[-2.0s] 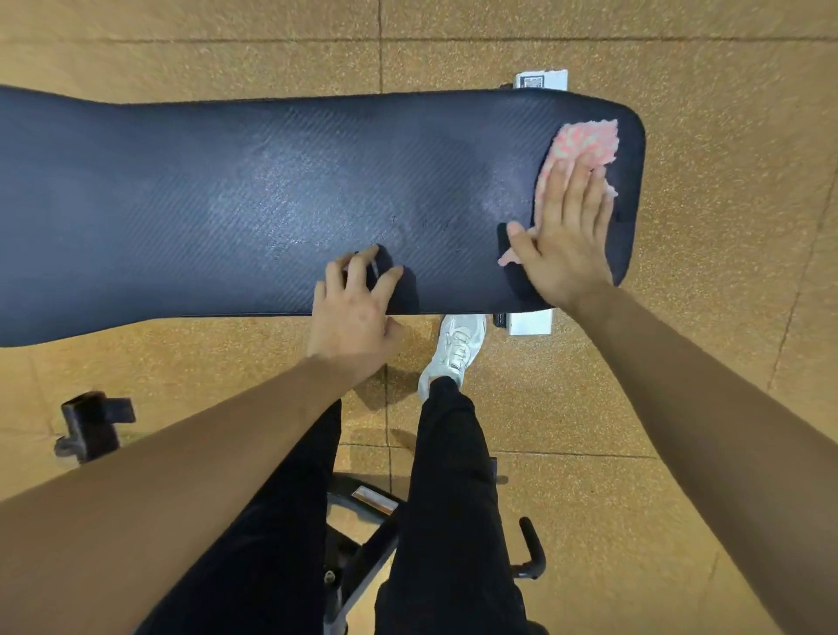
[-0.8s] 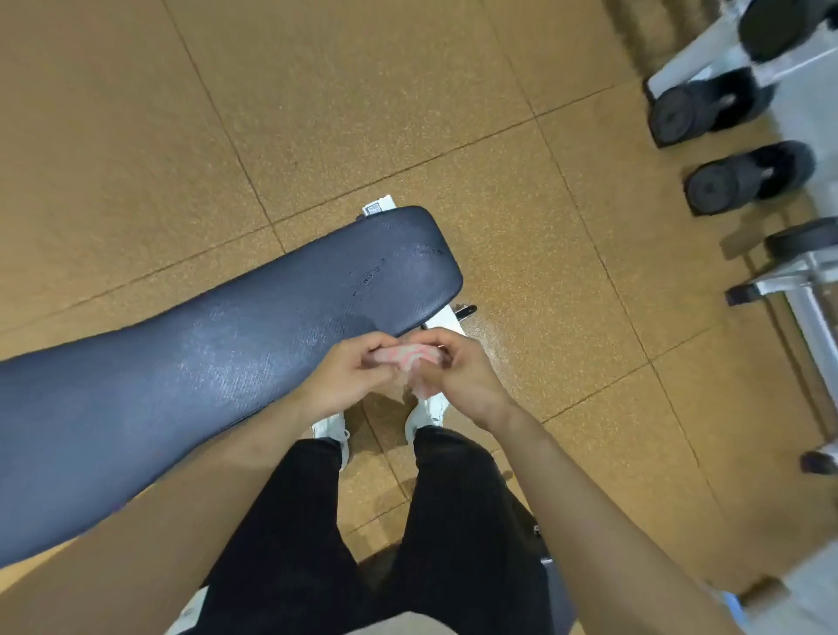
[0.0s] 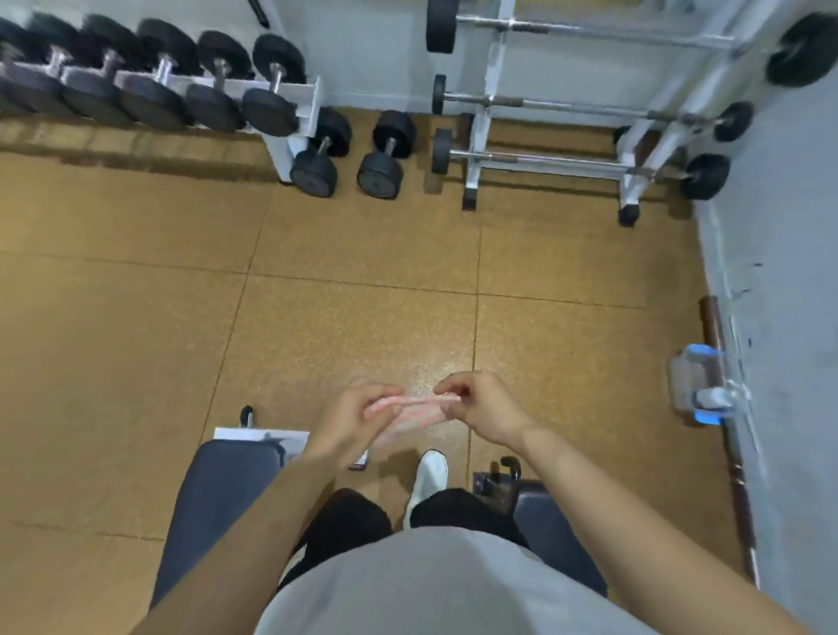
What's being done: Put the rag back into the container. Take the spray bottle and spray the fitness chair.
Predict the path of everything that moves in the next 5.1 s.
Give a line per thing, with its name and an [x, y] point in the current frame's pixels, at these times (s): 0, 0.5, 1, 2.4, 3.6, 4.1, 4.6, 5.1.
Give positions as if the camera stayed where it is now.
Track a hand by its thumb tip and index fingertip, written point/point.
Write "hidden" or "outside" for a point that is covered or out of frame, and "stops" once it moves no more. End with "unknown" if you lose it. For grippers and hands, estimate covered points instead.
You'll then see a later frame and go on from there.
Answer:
pink and white rag: [414, 411] [612, 296] [777, 230] [767, 325] outside hidden hidden hidden
white and teal spray bottle: [711, 397] [711, 397] [711, 397] [723, 397] outside outside [616, 415] [543, 486]
left hand: [399, 406]/[404, 394] [584, 293]/[590, 293] [788, 252]/[786, 242] [770, 323]/[775, 320] outside outside [627, 295]/[681, 339] [549, 385]/[591, 422]
right hand: [443, 407]/[436, 398] [647, 300]/[643, 296] outside/[791, 229] [756, 397]/[756, 396] outside outside [708, 443]/[699, 455] [612, 555]/[601, 563]

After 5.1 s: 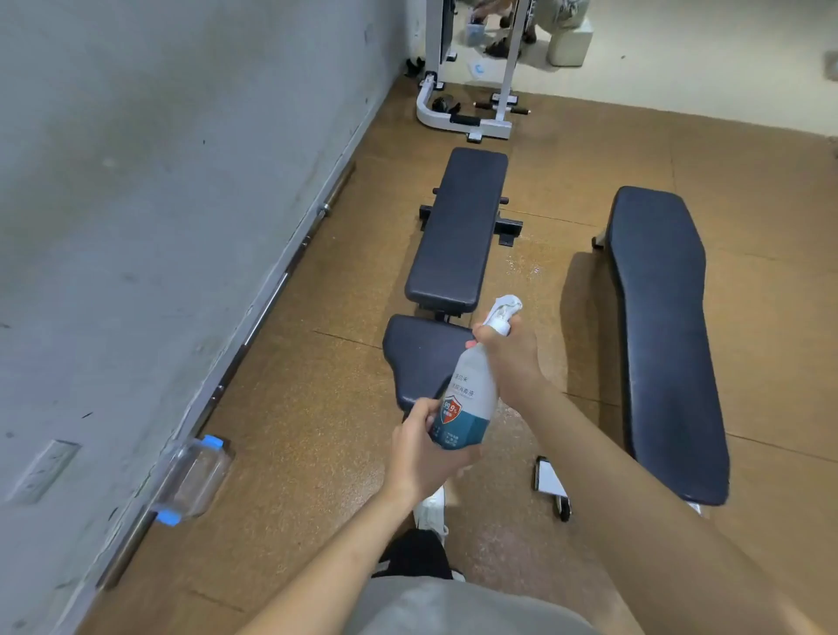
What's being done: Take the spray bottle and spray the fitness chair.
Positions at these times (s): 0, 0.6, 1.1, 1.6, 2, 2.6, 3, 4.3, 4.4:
white and teal spray bottle: [471, 388] [514, 307] [589, 220] [610, 166] [589, 123] [585, 90] [585, 79] [550, 171] [551, 183]
left hand: [483, 454]/[450, 417] [538, 357]/[498, 335] [616, 252]/[571, 247] [635, 193]/[595, 190] [608, 142]/[576, 141] [606, 97]/[576, 106] [610, 82]/[579, 89] [584, 161]/[563, 184] [584, 171]/[565, 197]
right hand: [479, 331]/[485, 328] [507, 264]/[513, 256] [582, 184]/[588, 174] [602, 136]/[605, 129] [583, 95]/[585, 90] [575, 69]/[582, 61] [567, 63]/[575, 62] [506, 170]/[506, 164] [509, 185]/[506, 181]

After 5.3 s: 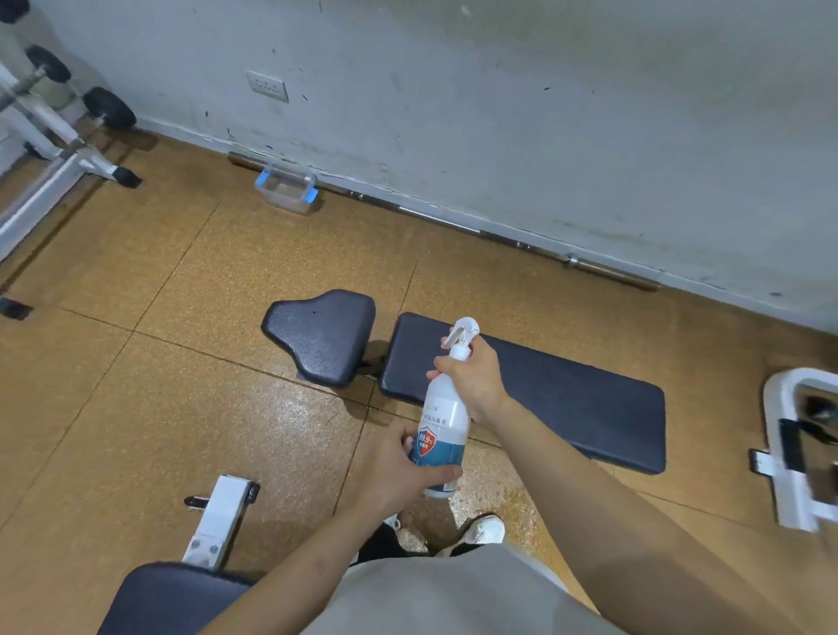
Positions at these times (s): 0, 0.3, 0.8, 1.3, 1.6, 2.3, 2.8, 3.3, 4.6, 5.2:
white and teal spray bottle: [445, 414] [514, 425] [644, 483] [733, 501] [760, 461] [764, 423] [836, 534] outside outside outside
left hand: [460, 472]/[426, 436] [525, 483]/[490, 438] [648, 551]/[604, 493] [741, 557]/[697, 505] [767, 509]/[719, 463] [808, 468]/[747, 445] outside outside outside outside
right hand: [440, 364]/[446, 347] [524, 373]/[532, 361] [663, 440]/[674, 436] [754, 464]/[764, 465] [781, 426]/[795, 426] [737, 379]/[743, 372] [784, 501]/[778, 486] outside outside outside

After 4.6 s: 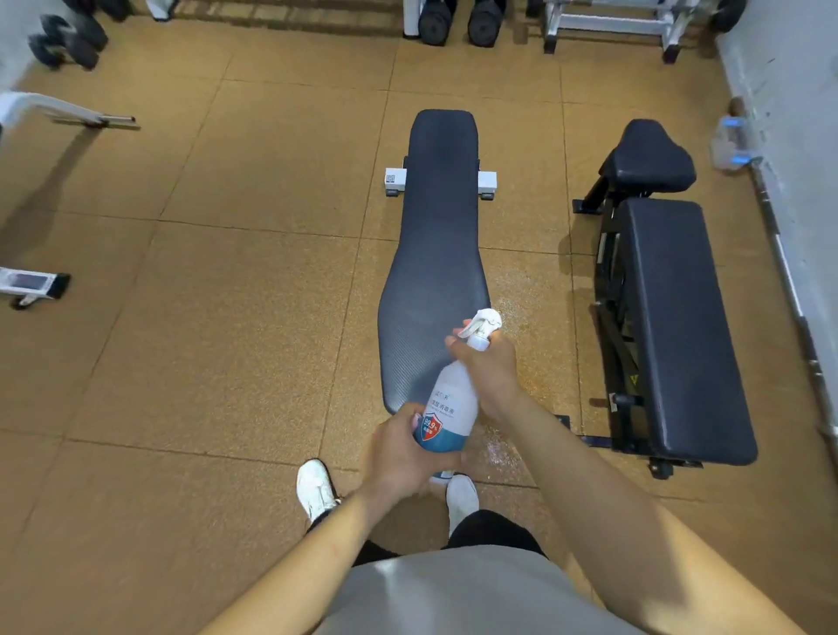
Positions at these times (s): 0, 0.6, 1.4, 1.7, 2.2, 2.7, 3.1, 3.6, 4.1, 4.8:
white and teal spray bottle: [453, 398] [319, 374] [337, 246] [358, 186] [364, 113] [343, 35] [372, 14] [375, 12] [345, 12] [327, 104]
left hand: [467, 460]/[434, 426] [302, 421]/[300, 388] [308, 278]/[316, 250] [334, 212]/[339, 187] [338, 129]/[344, 123] [319, 45]/[333, 53] [351, 26]/[358, 26] [349, 20]/[359, 15] [314, 14]/[331, 14] [286, 100]/[318, 106]
right hand: [448, 340]/[460, 331] [341, 323]/[352, 326] [370, 209]/[382, 210] [387, 156]/[398, 155] [387, 83]/[401, 90] [359, 8]/[377, 16] outside [398, 6]/outside [368, 2]/[382, 9] [354, 103]/[365, 111]

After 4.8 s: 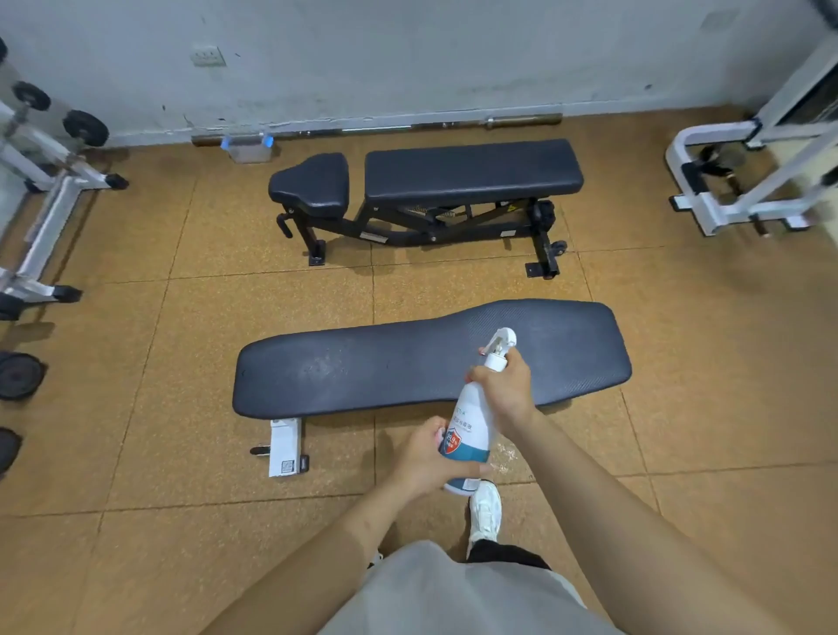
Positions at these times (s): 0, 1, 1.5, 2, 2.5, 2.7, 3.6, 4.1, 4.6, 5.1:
pink and white rag: hidden hidden hidden [414, 451] [247, 493] [286, 484] [451, 445] [564, 433] [378, 460] [174, 490]
white and teal spray bottle: [473, 416] [680, 428] [612, 428] [447, 436] [278, 461] [247, 474] [490, 439] [612, 445] [521, 463] [262, 468]
left hand: [490, 473]/[459, 440] [689, 478]/[646, 439] [624, 477]/[587, 442] [456, 481]/[433, 448] [296, 512]/[273, 491] [267, 527]/[243, 506] [489, 489]/[466, 455] [595, 485]/[572, 443] [506, 511]/[490, 463] [252, 524]/[240, 486]
right hand: [470, 377]/[480, 360] [702, 388]/[716, 383] [623, 381]/[635, 376] [451, 381]/[460, 375] [264, 412]/[273, 397] [232, 426]/[237, 413] [503, 383]/[516, 384] [647, 399]/[661, 411] [554, 413]/[565, 422] [278, 403]/[297, 405]

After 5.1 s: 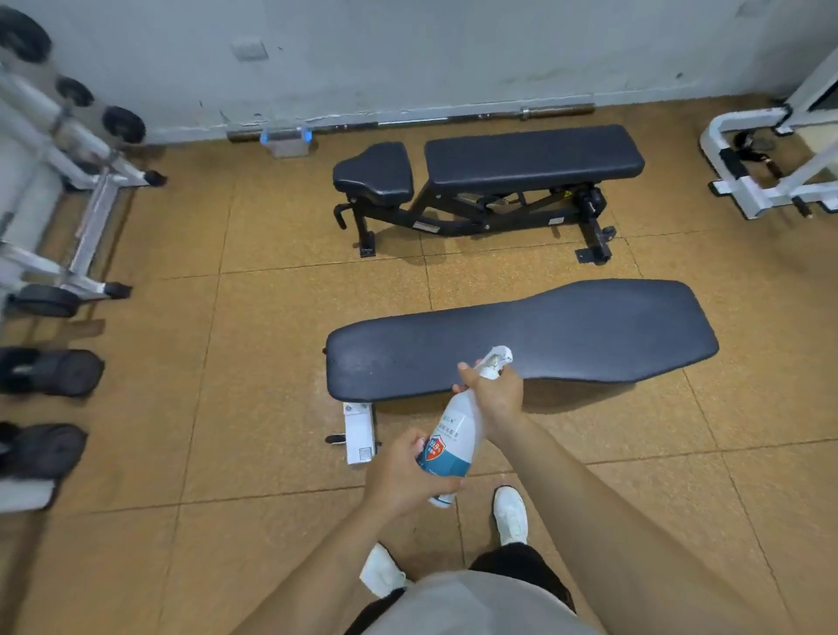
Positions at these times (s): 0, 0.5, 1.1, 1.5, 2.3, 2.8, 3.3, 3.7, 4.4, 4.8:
pink and white rag: [386, 451] [173, 489] [17, 327] [25, 227] [200, 87] [274, 76] hidden hidden hidden outside
white and teal spray bottle: [457, 429] [215, 451] [60, 285] [76, 191] [228, 87] [295, 79] [279, 66] [260, 43] outside outside
left hand: [466, 481]/[436, 448] [223, 508]/[203, 488] [58, 329]/[51, 325] [39, 218]/[51, 213] [193, 101]/[212, 92] [263, 89]/[280, 84] [246, 76]/[273, 77] [229, 57]/[256, 51] [192, 5]/[212, 4] outside
right hand: [461, 367]/[475, 369] [200, 390]/[219, 387] [33, 296]/[69, 274] [60, 195]/[94, 190] [252, 63]/[265, 76] [320, 66]/[327, 69] [302, 52]/[310, 51] [283, 26]/[290, 28] outside outside

